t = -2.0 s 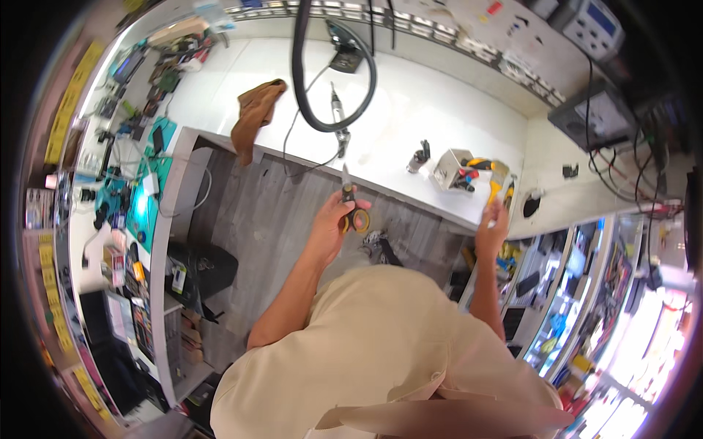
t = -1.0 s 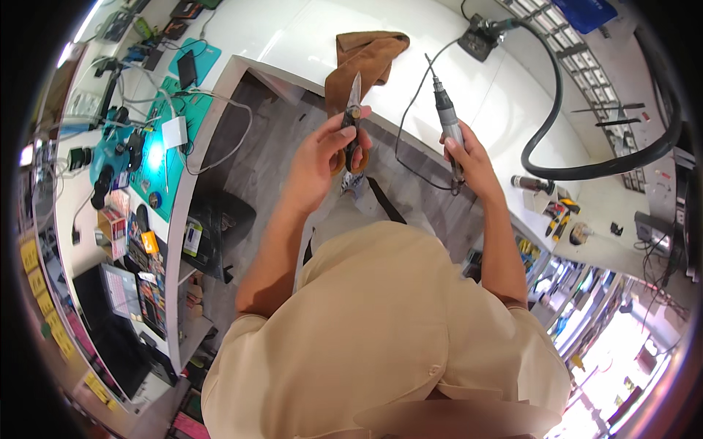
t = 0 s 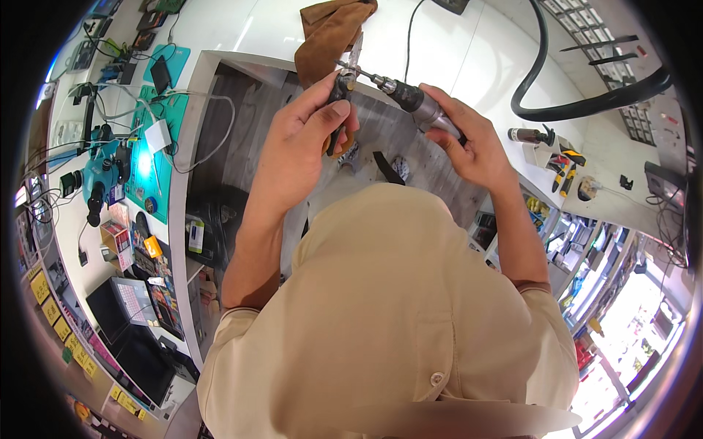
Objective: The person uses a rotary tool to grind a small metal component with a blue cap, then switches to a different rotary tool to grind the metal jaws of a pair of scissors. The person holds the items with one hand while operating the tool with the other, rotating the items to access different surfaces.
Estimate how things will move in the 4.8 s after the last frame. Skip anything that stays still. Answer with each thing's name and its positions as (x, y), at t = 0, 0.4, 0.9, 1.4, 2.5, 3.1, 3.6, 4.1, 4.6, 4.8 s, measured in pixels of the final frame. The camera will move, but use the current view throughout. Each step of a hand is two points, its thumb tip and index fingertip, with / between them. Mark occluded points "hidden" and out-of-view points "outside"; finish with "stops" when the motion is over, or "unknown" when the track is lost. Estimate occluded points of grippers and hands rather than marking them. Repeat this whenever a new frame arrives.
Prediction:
black and yellow scissors: (344, 90) (356, 100) (350, 99) (345, 102) (362, 106) (280, 132) (290, 142) (288, 129) (295, 123) (278, 129)
silver and black corded rotary tool: (421, 105) (437, 115) (442, 95) (442, 90) (389, 42) (339, 107) (293, 59) (268, 76) (278, 68) (306, 40)
left hand: (345, 105)/(358, 82) (351, 113)/(373, 88) (337, 112)/(369, 88) (320, 110)/(369, 91) (368, 121)/(372, 95) (264, 145)/(284, 111) (273, 156)/(291, 122) (284, 145)/(286, 108) (294, 138)/(296, 103) (265, 144)/(273, 111)
right hand: (440, 137)/(426, 91) (445, 138)/(436, 95) (462, 127)/(444, 78) (455, 123)/(445, 76) (373, 75)/(388, 68) (361, 129)/(379, 103) (305, 96)/(311, 74) (290, 99)/(298, 69) (297, 89)/(304, 65) (307, 70)/(319, 58)

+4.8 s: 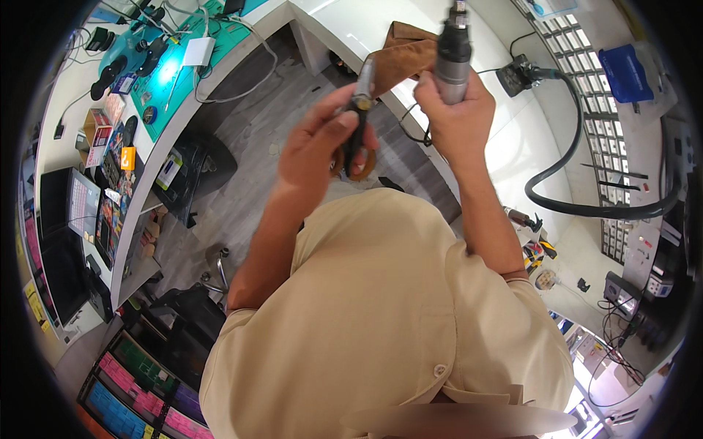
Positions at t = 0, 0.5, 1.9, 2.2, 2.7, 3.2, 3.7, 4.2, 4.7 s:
black and yellow scissors: (360, 109) (312, 115) (316, 100) (314, 99) (312, 93) (302, 78) (301, 87) (321, 94) (333, 86)
silver and black corded rotary tool: (453, 63) (413, 121) (413, 107) (412, 110) (412, 110) (432, 102) (436, 112) (417, 114) (448, 97)
left hand: (349, 114)/(359, 92) (295, 116)/(321, 95) (317, 118)/(318, 83) (316, 116)/(317, 79) (313, 110)/(319, 73) (303, 94)/(302, 60) (282, 81)/(335, 69) (296, 74)/(307, 129) (312, 68)/(327, 118)
right hand: (415, 79)/(424, 76) (399, 153)/(413, 126) (408, 130)/(411, 101) (408, 131)/(411, 98) (409, 131)/(413, 99) (418, 118)/(426, 98) (424, 135)/(428, 110) (409, 135)/(414, 104) (435, 113)/(439, 95)

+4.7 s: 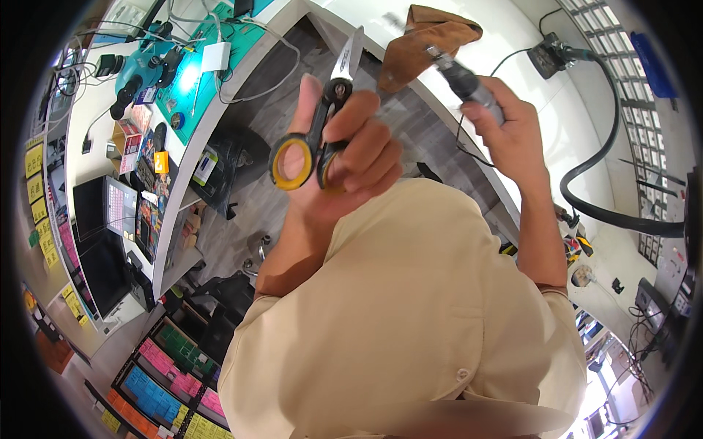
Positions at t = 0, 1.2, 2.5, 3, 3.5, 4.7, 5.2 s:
black and yellow scissors: (333, 99) (400, 76) (380, 69) (369, 68) (390, 83) (386, 93) (405, 88)
silver and black corded rotary tool: (470, 90) (481, 65) (454, 117) (452, 116) (468, 115) (496, 119) (493, 120)
left hand: (308, 82)/(330, 135) (388, 95)/(407, 63) (389, 75)/(398, 61) (379, 78)/(383, 58) (366, 80)/(436, 63) (371, 91)/(450, 84) (364, 58)/(462, 72)
right hand: (456, 110)/(461, 88) (463, 83)/(444, 74) (434, 139)/(458, 84) (431, 138)/(454, 85) (451, 134)/(472, 85) (486, 140)/(489, 85) (486, 143)/(493, 87)

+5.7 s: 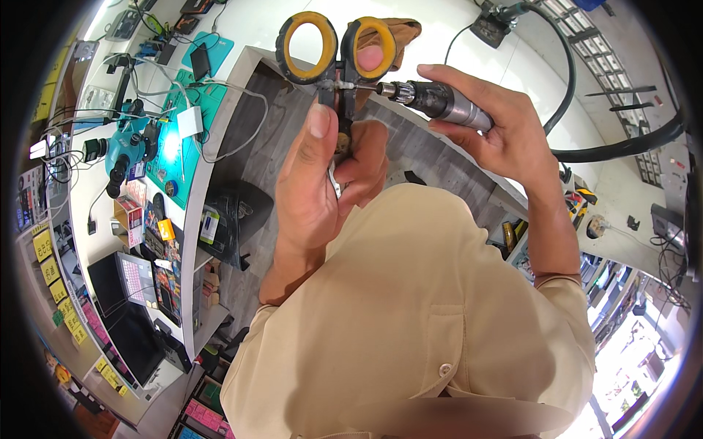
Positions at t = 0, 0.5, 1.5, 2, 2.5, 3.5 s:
black and yellow scissors: (338, 108) (337, 107) (336, 105) (319, 105) (318, 104) (326, 92)
silver and black corded rotary tool: (444, 102) (442, 103) (439, 105) (443, 100) (427, 110) (423, 107)
left hand: (294, 103)/(385, 83) (305, 105)/(379, 95) (303, 109)/(369, 92) (269, 118)/(346, 62) (276, 113)/(354, 77) (284, 94)/(353, 37)
right hand: (450, 128)/(430, 74) (435, 130)/(424, 71) (429, 132)/(421, 73) (432, 131)/(425, 73) (416, 137)/(411, 81) (403, 129)/(407, 77)

